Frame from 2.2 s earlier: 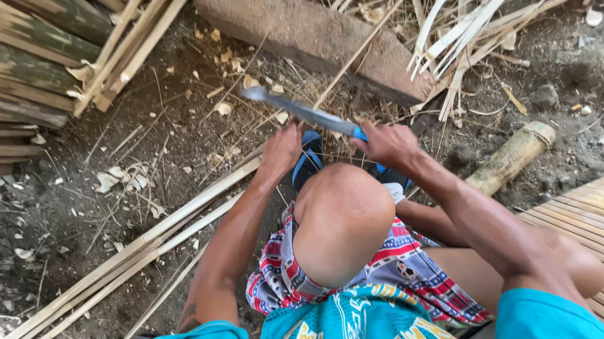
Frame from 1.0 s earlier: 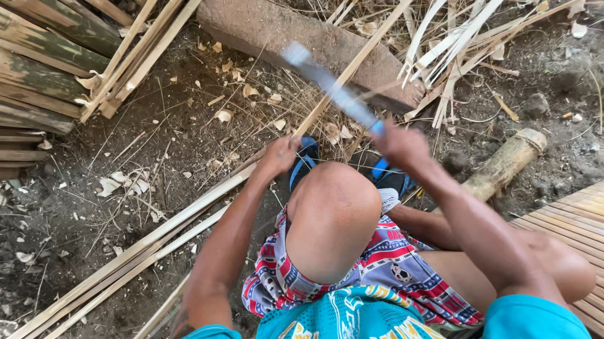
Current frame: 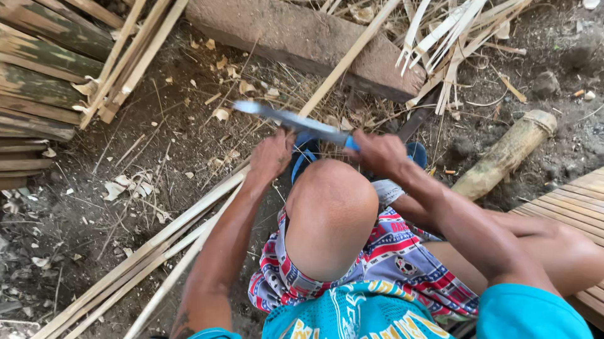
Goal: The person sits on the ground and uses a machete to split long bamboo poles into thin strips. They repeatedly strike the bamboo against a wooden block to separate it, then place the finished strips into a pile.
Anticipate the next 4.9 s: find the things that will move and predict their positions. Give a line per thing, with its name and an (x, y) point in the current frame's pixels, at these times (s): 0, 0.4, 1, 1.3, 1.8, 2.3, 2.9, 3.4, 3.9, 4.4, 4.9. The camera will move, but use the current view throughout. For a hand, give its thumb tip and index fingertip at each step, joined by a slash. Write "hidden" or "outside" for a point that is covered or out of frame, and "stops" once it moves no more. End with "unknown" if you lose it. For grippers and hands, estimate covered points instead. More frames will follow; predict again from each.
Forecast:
machete with blue handle: (307, 125) (434, 39) (317, 106) (373, 48) (314, 106) (368, 61) (373, 55) (347, 86) (417, 77) (364, 91) (321, 116)
long thin bamboo strip: (269, 155) (248, 176) (260, 168) (263, 165) (253, 162) (227, 180) (211, 190) (264, 13) (309, 124) (297, 134) (289, 139)
left hand: (292, 135)/(284, 137) (267, 158)/(263, 151) (273, 147)/(274, 160) (289, 146)/(280, 143) (287, 123)/(287, 126) (299, 144)/(296, 136) (289, 129)/(278, 110) (276, 45)/(284, 45) (310, 130)/(301, 132) (300, 139)/(303, 138) (289, 147)/(285, 150)
right hand: (346, 147)/(362, 141) (434, 75)/(449, 84) (362, 136)/(378, 127) (395, 93)/(411, 94) (357, 133)/(374, 129) (382, 108)/(400, 111) (382, 102)/(390, 101) (362, 139)/(374, 140) (401, 128)/(411, 135) (385, 136)/(400, 136) (370, 141)/(383, 137)

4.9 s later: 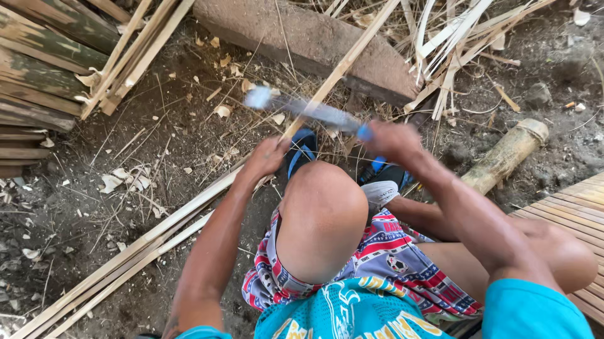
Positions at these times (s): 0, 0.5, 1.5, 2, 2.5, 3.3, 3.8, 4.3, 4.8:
machete with blue handle: (319, 112) (433, 47) (389, 56) (445, 43) (330, 90) (345, 90) (362, 73) (342, 84) (364, 64)
long thin bamboo strip: (288, 135) (279, 141) (283, 134) (263, 139) (284, 128) (289, 132) (281, 143) (313, 112) (311, 103)
left hand: (287, 142)/(284, 146) (262, 160)/(260, 153) (263, 158)/(265, 145) (244, 159)/(235, 156) (281, 139)/(274, 139) (285, 142)/(282, 146) (274, 156)/(270, 146) (316, 117)/(315, 111) (310, 112)/(305, 102)
right hand: (366, 138)/(379, 135) (427, 88)/(438, 95) (413, 101)/(429, 103) (440, 92)/(454, 101) (360, 136)/(375, 132) (373, 131)/(390, 129) (384, 115)/(399, 115) (368, 126)/(383, 127) (386, 107)/(401, 110)

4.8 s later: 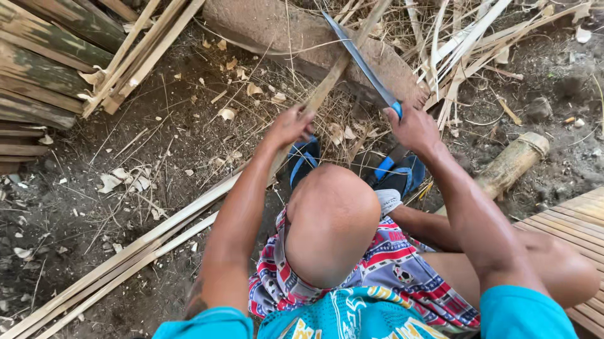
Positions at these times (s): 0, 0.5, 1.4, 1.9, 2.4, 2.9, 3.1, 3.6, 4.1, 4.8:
machete with blue handle: (365, 68) (322, 109) (387, 66) (341, 89) (425, 51) (370, 73) (328, 118) (387, 62) (409, 57) (352, 73)
long thin bamboo strip: (311, 105) (300, 126) (276, 145) (289, 138) (273, 155) (285, 152) (275, 157) (285, 140) (265, 158) (264, 154)
left hand: (311, 114)/(306, 104) (283, 160)/(282, 165) (256, 167)/(253, 167) (280, 153)/(274, 154) (263, 168)/(258, 160) (278, 165)/(275, 146) (264, 163)/(266, 149) (317, 116)/(315, 102) (271, 152)/(273, 139) (282, 144)/(275, 134)
right hand: (386, 111)/(402, 114) (365, 140)/(377, 132) (406, 108)/(421, 114) (378, 123)/(396, 123) (432, 89)/(442, 98) (386, 124)/(404, 129) (374, 138)/(390, 136) (397, 110)/(411, 112) (417, 101)/(434, 107) (376, 115)/(393, 120)

